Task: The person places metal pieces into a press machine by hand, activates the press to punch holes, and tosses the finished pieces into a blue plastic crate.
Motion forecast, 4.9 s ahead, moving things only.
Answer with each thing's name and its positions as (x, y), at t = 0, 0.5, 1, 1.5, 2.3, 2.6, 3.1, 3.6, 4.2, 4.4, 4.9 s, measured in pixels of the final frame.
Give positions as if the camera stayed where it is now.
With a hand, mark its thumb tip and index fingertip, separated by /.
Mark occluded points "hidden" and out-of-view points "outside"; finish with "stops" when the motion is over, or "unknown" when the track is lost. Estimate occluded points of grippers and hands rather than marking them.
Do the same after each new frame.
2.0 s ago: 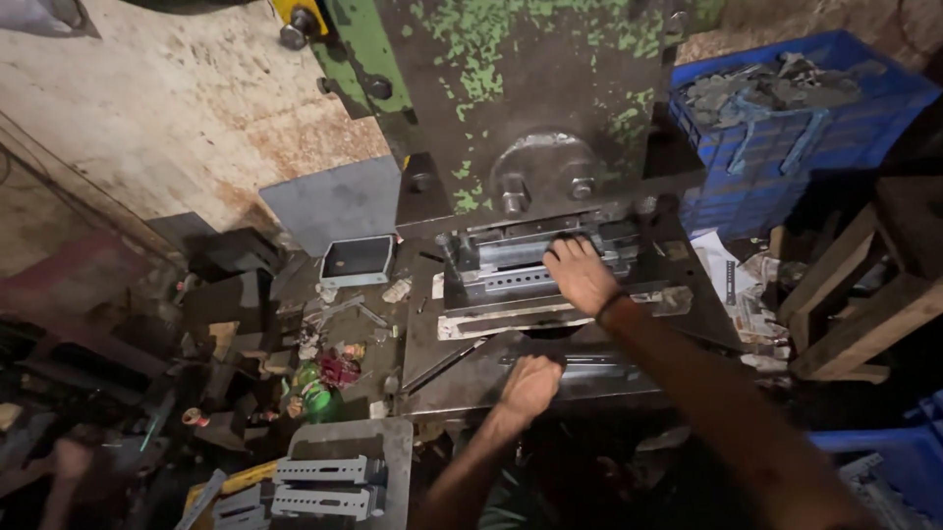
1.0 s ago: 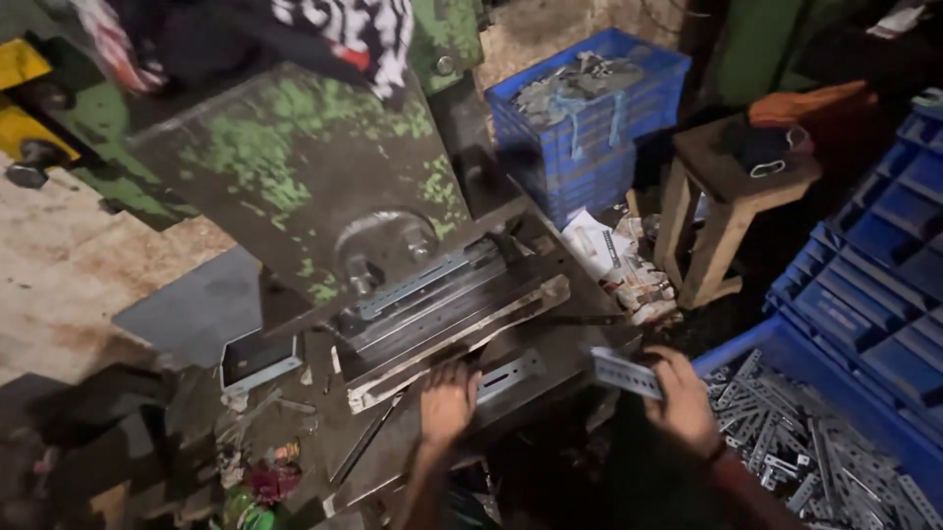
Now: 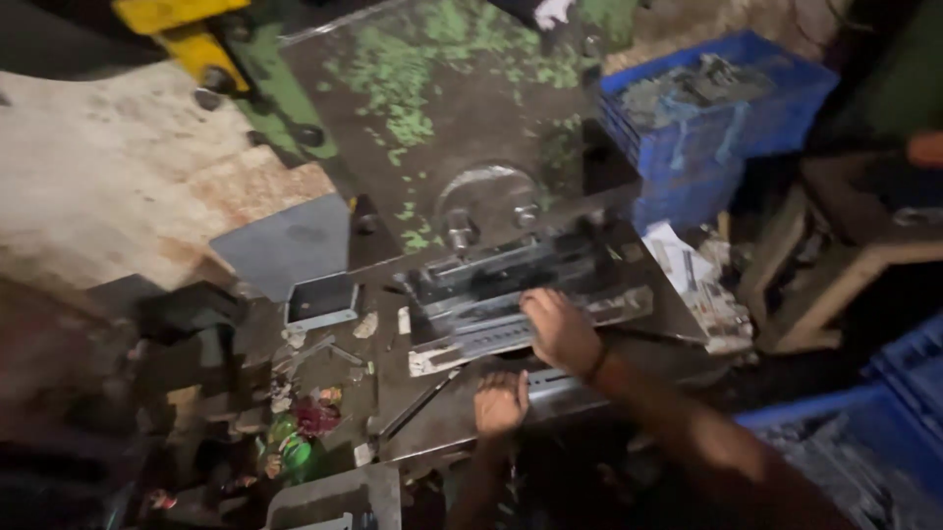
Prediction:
bunch of perforated metal brackets: (498, 337) (701, 384) hidden hidden hidden hidden hidden hidden hidden hidden hidden
perforated metal strip: (542, 384) (542, 384) (542, 384) (542, 384) (549, 382) (552, 381) (506, 264) (497, 271) (540, 298) (556, 307) (597, 332)
perforated metal strip: hidden hidden hidden hidden hidden hidden (572, 391) (572, 391) (563, 391) (555, 388) (517, 312)
left hand: (525, 376)/(517, 387) (528, 384)/(516, 394) (524, 376)/(510, 388) (531, 396)/(504, 381) (538, 375)/(532, 369) (530, 373)/(529, 374) (499, 281)/(500, 275) (549, 342)/(532, 321) (528, 387)/(532, 386) (536, 399)/(535, 403) (502, 341)/(503, 321)
right hand: (539, 337)/(528, 310) (723, 416)/(741, 385) outside (738, 477)/(743, 453) (639, 478)/(647, 459) (666, 463)/(672, 451) (678, 464)/(692, 441) (673, 468)/(678, 447) (613, 388)/(614, 372) (547, 341)/(542, 321) (635, 362)/(636, 359)

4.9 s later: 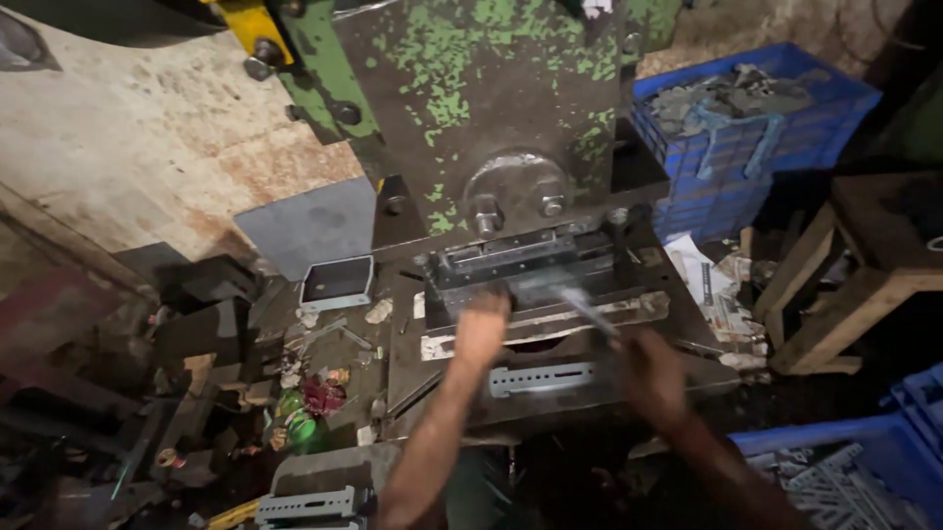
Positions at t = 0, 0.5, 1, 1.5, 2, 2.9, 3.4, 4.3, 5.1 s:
perforated metal strip: (589, 314) (742, 397) (652, 360) (482, 289) (753, 381) (610, 356) (482, 281) (731, 392) (491, 283)
perforated metal strip: (516, 289) (503, 256) (501, 254) (499, 252) hidden hidden hidden hidden hidden
perforated metal strip: (542, 378) (542, 378) (557, 373) (536, 368) (507, 250) (493, 252) (483, 253) hidden hidden
perforated metal strip: hidden hidden hidden hidden (549, 370) (549, 370) (540, 364) (498, 245) (504, 246)
left hand: (499, 316)/(502, 298) (543, 313)/(531, 294) (530, 367)/(529, 369) (528, 380)/(524, 390) (502, 269)/(503, 264) (526, 368)/(525, 371) (521, 372)/(518, 378) (542, 376)/(531, 358) (530, 380)/(531, 383)
right hand: (622, 344)/(623, 341) (725, 453)/(733, 430) (654, 377)/(662, 367) (515, 278)/(505, 251) (741, 399)/(729, 397) (644, 383)/(640, 359) (521, 272)/(517, 256) (716, 410)/(726, 407) (525, 278)/(522, 266)

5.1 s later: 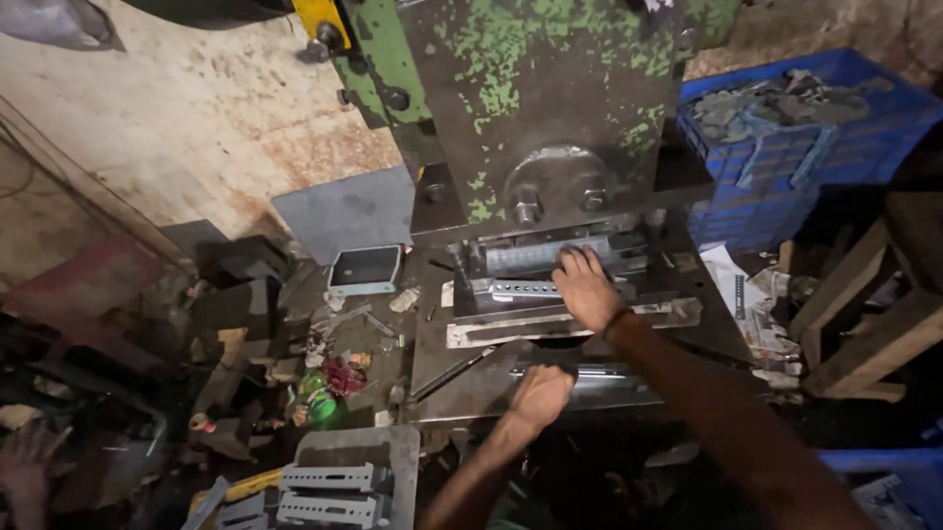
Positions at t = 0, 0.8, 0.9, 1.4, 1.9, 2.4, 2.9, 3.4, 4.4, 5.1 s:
perforated metal strip: (528, 290) (808, 428) (783, 423) (625, 364) (518, 295) outside hidden hidden hidden hidden
perforated metal strip: (575, 372) (545, 252) (541, 253) (532, 264) (523, 275) hidden hidden hidden hidden hidden
perforated metal strip: hidden (578, 378) (578, 378) (578, 378) (578, 378) (578, 378) (578, 378) (596, 390) (544, 260) (544, 260)
left hand: (559, 390)/(560, 393) (580, 292)/(564, 272) (589, 335)/(575, 315) (556, 366)/(547, 369) (553, 363)/(544, 373) (564, 383)/(544, 387) (533, 377)/(514, 361) (547, 387)/(547, 386) (587, 317)/(575, 296) (557, 380)/(556, 383)
right hand: (563, 287)/(560, 275) (765, 451)/(774, 437) (748, 443)/(766, 437) (666, 378)/(656, 350) (555, 299)/(546, 282) outside outside (737, 489)/(768, 466) (679, 460)/(696, 443) (618, 348)/(618, 332)

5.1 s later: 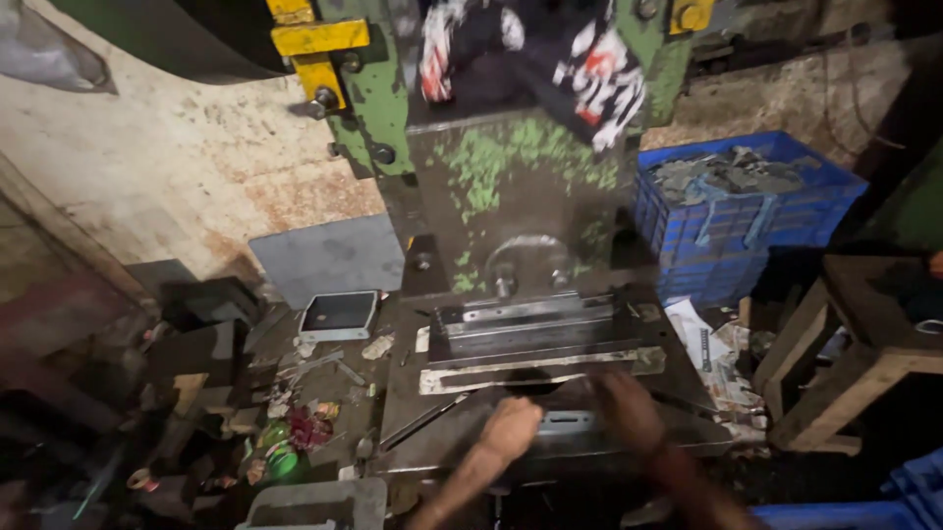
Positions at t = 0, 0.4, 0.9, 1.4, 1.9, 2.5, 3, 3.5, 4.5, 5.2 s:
perforated metal strip: (519, 309) (512, 319) (768, 472) (738, 465) (591, 404) (493, 334) (783, 463) (746, 502) (505, 334) (806, 493)
perforated metal strip: (553, 423) (559, 417) (528, 295) (487, 295) (498, 303) (512, 313) hidden hidden hidden hidden
perforated metal strip: hidden hidden (567, 418) (567, 418) (557, 420) (547, 423) (522, 301) (523, 292) (522, 301) hidden
perforated metal strip: hidden hidden hidden hidden hidden hidden (570, 423) (570, 423) (559, 429) (515, 305)
left hand: (533, 422)/(531, 425) (529, 425)/(534, 426) (527, 305)/(528, 302) (524, 439)/(513, 416) (544, 415)/(538, 407) (527, 437)/(525, 443) (519, 317)/(520, 311) (556, 438)/(546, 413) (538, 446)/(536, 451) (536, 318)/(519, 314)
right hand: (591, 391)/(590, 375) (550, 341)/(545, 327) (761, 516)/(769, 499) (722, 496)/(706, 499) (627, 436)/(627, 424) (527, 335)/(523, 319) (753, 489)/(756, 486) (734, 500)/(721, 505) (546, 328)/(539, 301) (767, 519)/(773, 502)

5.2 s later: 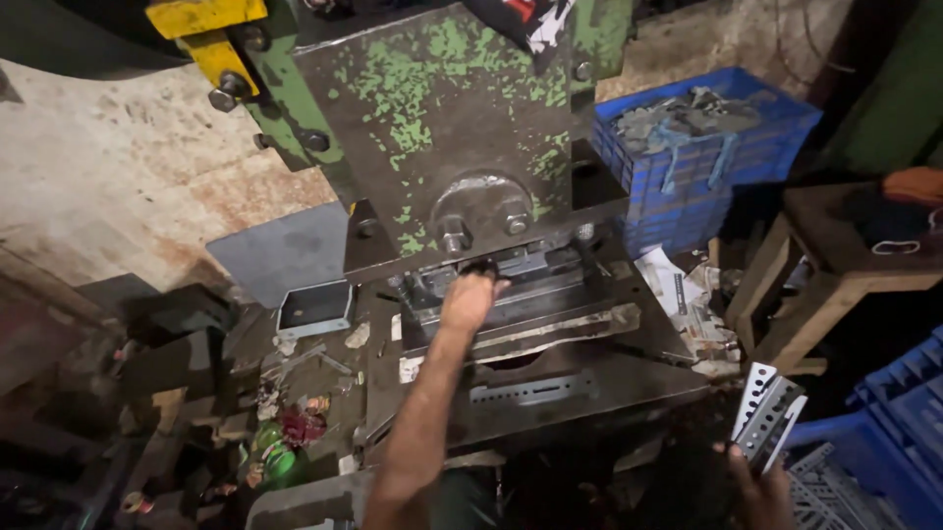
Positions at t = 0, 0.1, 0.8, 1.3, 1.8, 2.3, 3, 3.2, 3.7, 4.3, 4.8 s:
perforated metal strip: (766, 415) (761, 410) (527, 345) (529, 348) (772, 428) (659, 384) (483, 326) (582, 365) hidden hidden hidden
perforated metal strip: (530, 390) (530, 390) (529, 386) (503, 371) (480, 276) (488, 287) (499, 302) hidden hidden hidden hidden
perforated metal strip: hidden hidden hidden (539, 395) (539, 395) (539, 395) (539, 395) (539, 395) (539, 395) (539, 395) (500, 347)
left hand: (505, 284)/(489, 282) (532, 311)/(510, 307) (517, 402)/(514, 406) (499, 388)/(501, 384) (498, 295)/(485, 289) (520, 383)/(508, 370) (513, 378)/(504, 383) (522, 387)/(513, 384) (486, 393)/(469, 407) (514, 411)/(490, 395) (494, 371)/(506, 351)
right hand: (732, 443)/(738, 427) (730, 442)/(737, 427) (566, 357)/(563, 332) (569, 360)/(561, 332) (729, 448)/(736, 444) (669, 417)/(680, 378) (524, 321)/(514, 305) (622, 396)/(620, 366) outside (710, 492)/(723, 477) (650, 458)/(654, 447)

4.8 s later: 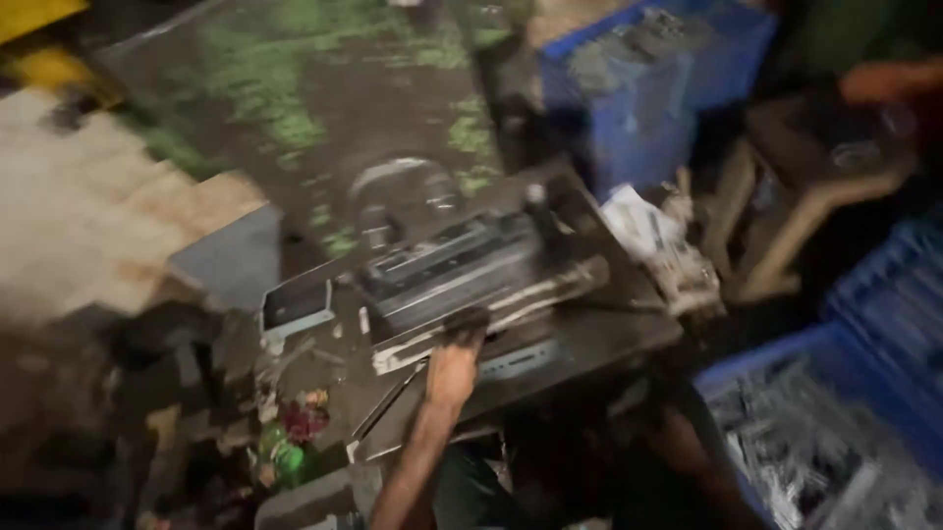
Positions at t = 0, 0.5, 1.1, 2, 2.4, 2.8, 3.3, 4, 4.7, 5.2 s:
perforated metal strip: (471, 333) (469, 244) (465, 253) (464, 289) (712, 356) (731, 378) (718, 387) (563, 317) (607, 309) hidden
perforated metal strip: (516, 362) (516, 362) (516, 362) (497, 362) (459, 253) (455, 251) (450, 256) hidden hidden hidden
perforated metal strip: hidden hidden hidden hidden (515, 370) (515, 370) (515, 370) (505, 350) (454, 278) (456, 252)
left hand: (466, 357)/(476, 337) (467, 255)/(470, 248) (506, 372)/(506, 372) (496, 378)/(497, 376) (451, 289)/(450, 270) (450, 273)/(451, 266) (512, 324)/(495, 296) (496, 372)/(497, 371) (455, 303)/(454, 280) (441, 286)/(445, 264)
right hand: (632, 421)/(637, 409) (635, 408)/(644, 391) (630, 389)/(635, 375) (494, 303)/(486, 289) (714, 396)/(720, 388) (722, 412)/(721, 408) (699, 406)/(698, 406) (588, 329)/(583, 315) (603, 338)/(608, 314) (747, 414)/(749, 405)

